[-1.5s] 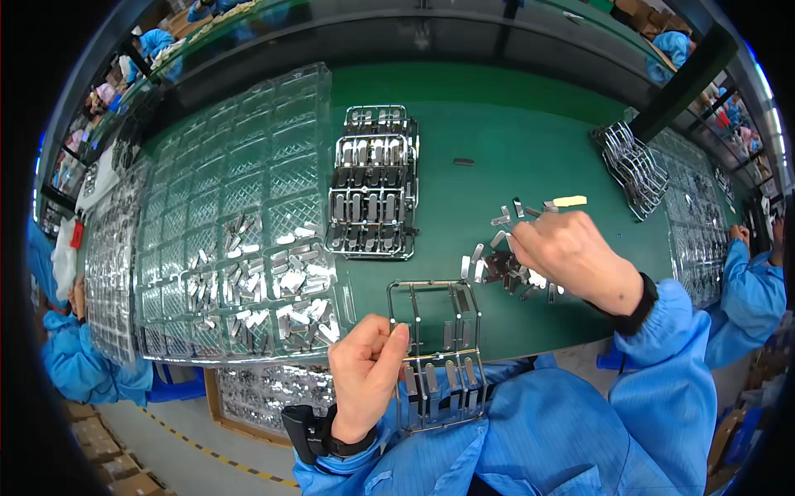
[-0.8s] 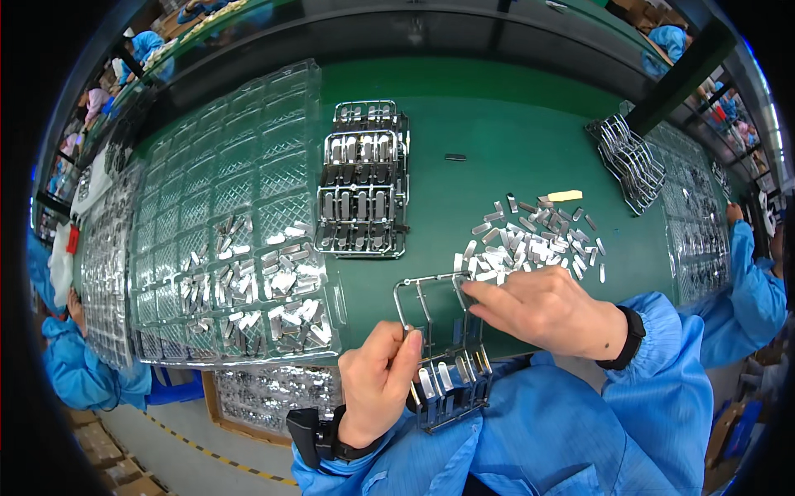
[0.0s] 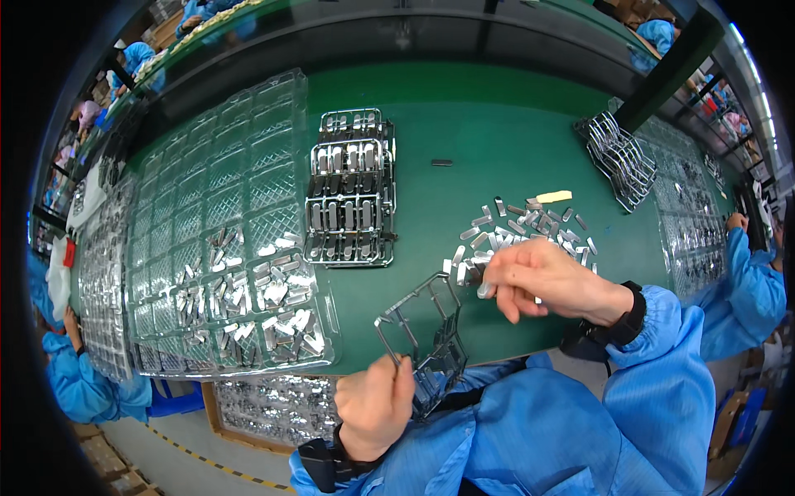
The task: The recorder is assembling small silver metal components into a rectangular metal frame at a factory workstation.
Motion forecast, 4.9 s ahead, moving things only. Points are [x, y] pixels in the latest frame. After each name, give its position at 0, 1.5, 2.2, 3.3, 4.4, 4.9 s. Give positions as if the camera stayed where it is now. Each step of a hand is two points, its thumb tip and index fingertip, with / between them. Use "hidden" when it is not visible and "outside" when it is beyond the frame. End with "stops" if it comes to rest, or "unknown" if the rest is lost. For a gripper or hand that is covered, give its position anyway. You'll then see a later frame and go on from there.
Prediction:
rectangular silver metal frame: [425, 343] [439, 334] [416, 323] [427, 339] [469, 356] [480, 338]
left hand: [402, 359]/[398, 358] [397, 312]/[404, 326] [380, 305]/[386, 318] [406, 333]/[401, 334] [446, 344]/[438, 361] [470, 312]/[458, 328]
right hand: [488, 272]/[488, 291] [476, 321]/[474, 308] [464, 296]/[441, 266] [441, 321]/[455, 319] [474, 364]/[458, 335] [484, 331]/[496, 327]

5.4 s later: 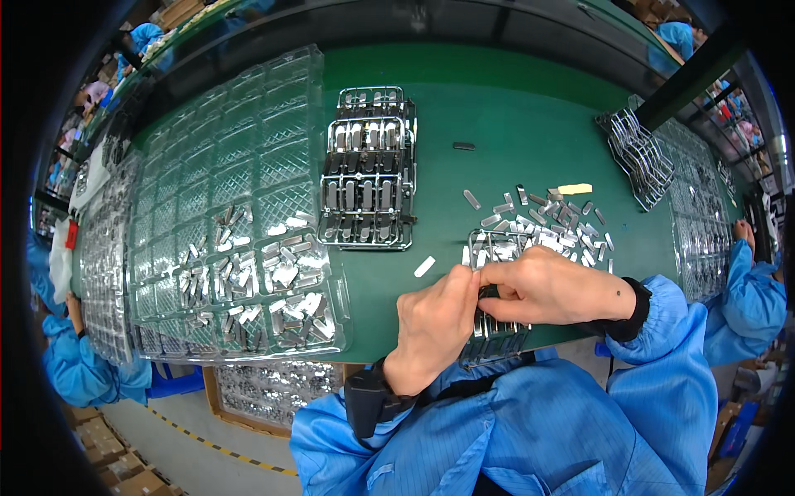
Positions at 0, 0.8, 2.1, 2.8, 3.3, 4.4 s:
rectangular silver metal frame: [497, 295] [492, 297] [488, 300] [451, 296] [457, 295] [426, 301]
left hand: [474, 279]/[462, 294] [464, 276]/[458, 290] [465, 290]/[460, 293] [404, 286]/[417, 302] [423, 291]/[420, 292] [383, 301]/[391, 313]
right hand: [493, 300]/[481, 288] [488, 292]/[473, 253] [506, 330]/[512, 338] [509, 309]/[500, 289] [523, 312]/[498, 286] [519, 299]/[515, 281]

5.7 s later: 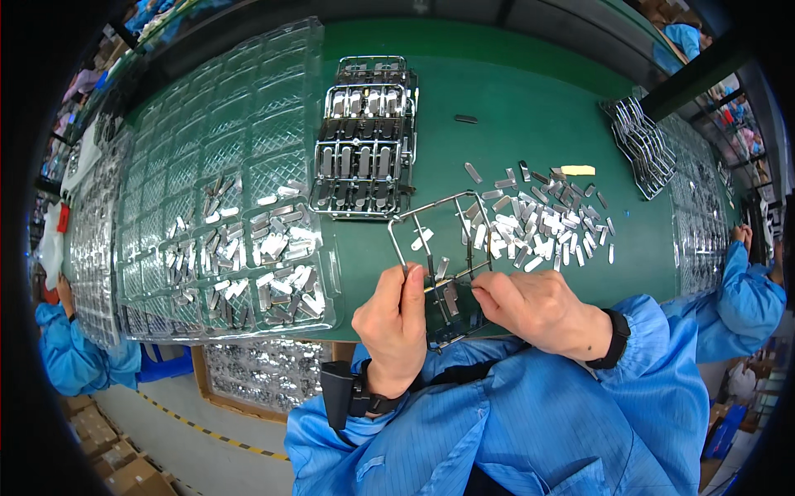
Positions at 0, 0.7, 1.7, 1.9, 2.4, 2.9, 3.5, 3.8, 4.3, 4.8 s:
rectangular silver metal frame: [445, 275] [433, 280] [492, 312] [491, 313] [494, 309] [430, 287] [456, 281] [460, 282] [430, 278] [397, 267]
left hand: [416, 270]/[413, 271] [397, 274]/[398, 277] [477, 301]/[468, 301] [475, 299]/[464, 304] [476, 299]/[468, 296] [398, 279]/[401, 276] [432, 267]/[433, 267] [440, 287]/[435, 279] [415, 291]/[411, 283] [357, 261]/[369, 253]
right hand: [485, 297]/[487, 287] [520, 285]/[522, 265] [502, 309]/[499, 289] [499, 304]/[494, 284] [503, 303]/[502, 291] [499, 280]/[497, 266] [495, 312]/[473, 294] [481, 310]/[484, 310] [473, 283]/[474, 298] [481, 266]/[474, 245]

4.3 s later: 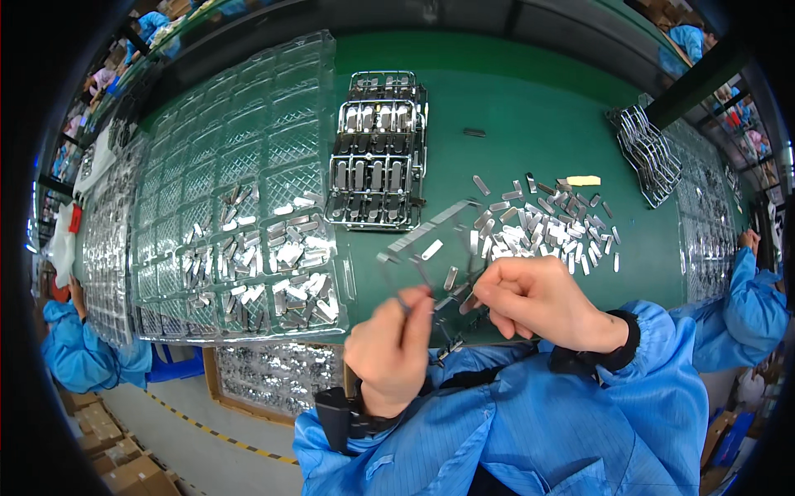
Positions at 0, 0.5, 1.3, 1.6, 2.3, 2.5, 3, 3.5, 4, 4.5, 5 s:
rectangular silver metal frame: [441, 285] [410, 275] [465, 287] [465, 296] [402, 272] [400, 272] [422, 302] [451, 277] [453, 264] [478, 264] [441, 250]
left hand: [427, 298]/[424, 290] [372, 268]/[384, 261] [432, 283]/[441, 284] [426, 297]/[435, 291] [367, 269]/[381, 270] [365, 264]/[379, 262] [405, 303]/[416, 295] [432, 290]/[433, 277] [429, 260]/[437, 252] [463, 272]/[462, 258] [431, 248]/[439, 245]
right hand: [482, 291]/[483, 306] [490, 274]/[483, 255] [496, 337]/[499, 328] [499, 351]/[489, 339] [520, 293]/[493, 265] [516, 279]/[492, 250] [486, 343]/[472, 316] [487, 326]/[479, 299] [498, 312]/[499, 299] [501, 302]/[511, 290] [495, 288]/[505, 278]

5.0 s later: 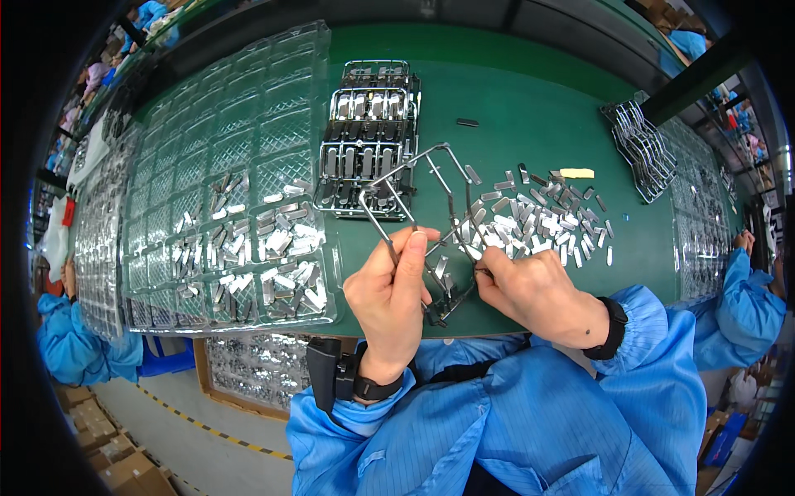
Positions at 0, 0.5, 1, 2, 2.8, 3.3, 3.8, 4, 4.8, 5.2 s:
rectangular silver metal frame: [430, 239] [417, 236] [437, 241] [464, 214] [453, 207] [488, 209] [475, 180] [469, 171] [442, 194] [418, 175]
left hand: [419, 237]/[428, 234] [394, 218]/[415, 223] [416, 216]/[438, 228] [448, 202]/[461, 204] [423, 188]/[446, 197] [468, 210]/[472, 210] [460, 167]/[467, 170] [451, 156]/[460, 160] [416, 202]/[427, 191] [406, 191]/[416, 180]
right hand: [485, 279]/[495, 269] [488, 280]/[480, 253] [479, 307]/[463, 280] [479, 296]/[491, 278] [494, 292]/[464, 262] [496, 294]/[472, 273] [469, 286]/[479, 246] [477, 260]/[483, 245] [458, 278]/[456, 264] [461, 264]/[456, 251]

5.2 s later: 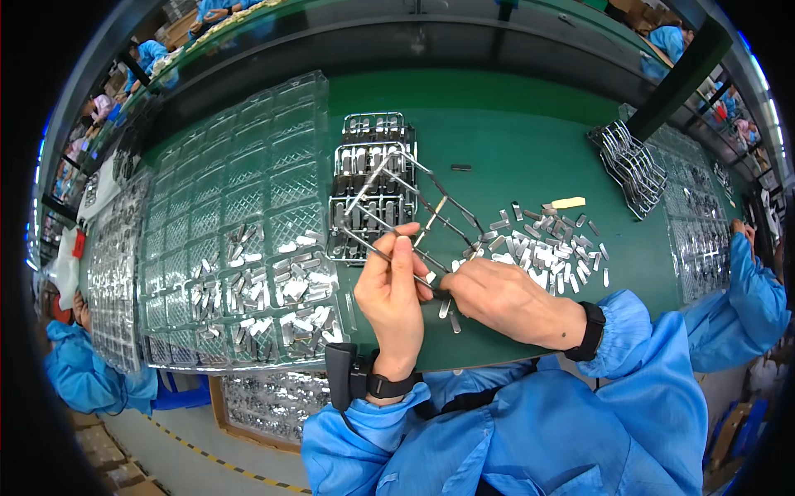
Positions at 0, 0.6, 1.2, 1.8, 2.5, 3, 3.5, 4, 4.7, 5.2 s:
rectangular silver metal frame: [416, 229] [414, 231] [395, 224] [589, 157] [628, 167] stops
rectangular silver metal frame: [374, 200] [374, 200] [374, 200] [374, 200] [374, 200] [374, 200] [371, 202] [362, 187] [494, 329] [507, 347]
left hand: [407, 239]/[417, 228] [394, 235]/[407, 223] [361, 235]/[375, 225] [509, 238]/[508, 221] [448, 291]/[445, 272] [412, 308]/[406, 291] [406, 307]/[402, 291] [334, 314]/[312, 289] [461, 312]/[458, 288] [488, 327]/[484, 308]
right hand: [463, 301]/[457, 290] [466, 291]/[459, 284] [474, 270]/[481, 257] [642, 193]/[636, 193] [597, 150]/[601, 148] [408, 186]/[427, 204] [411, 188]/[424, 204] [403, 167]/[411, 187] [522, 297]/[526, 281] [530, 317]/[524, 288]

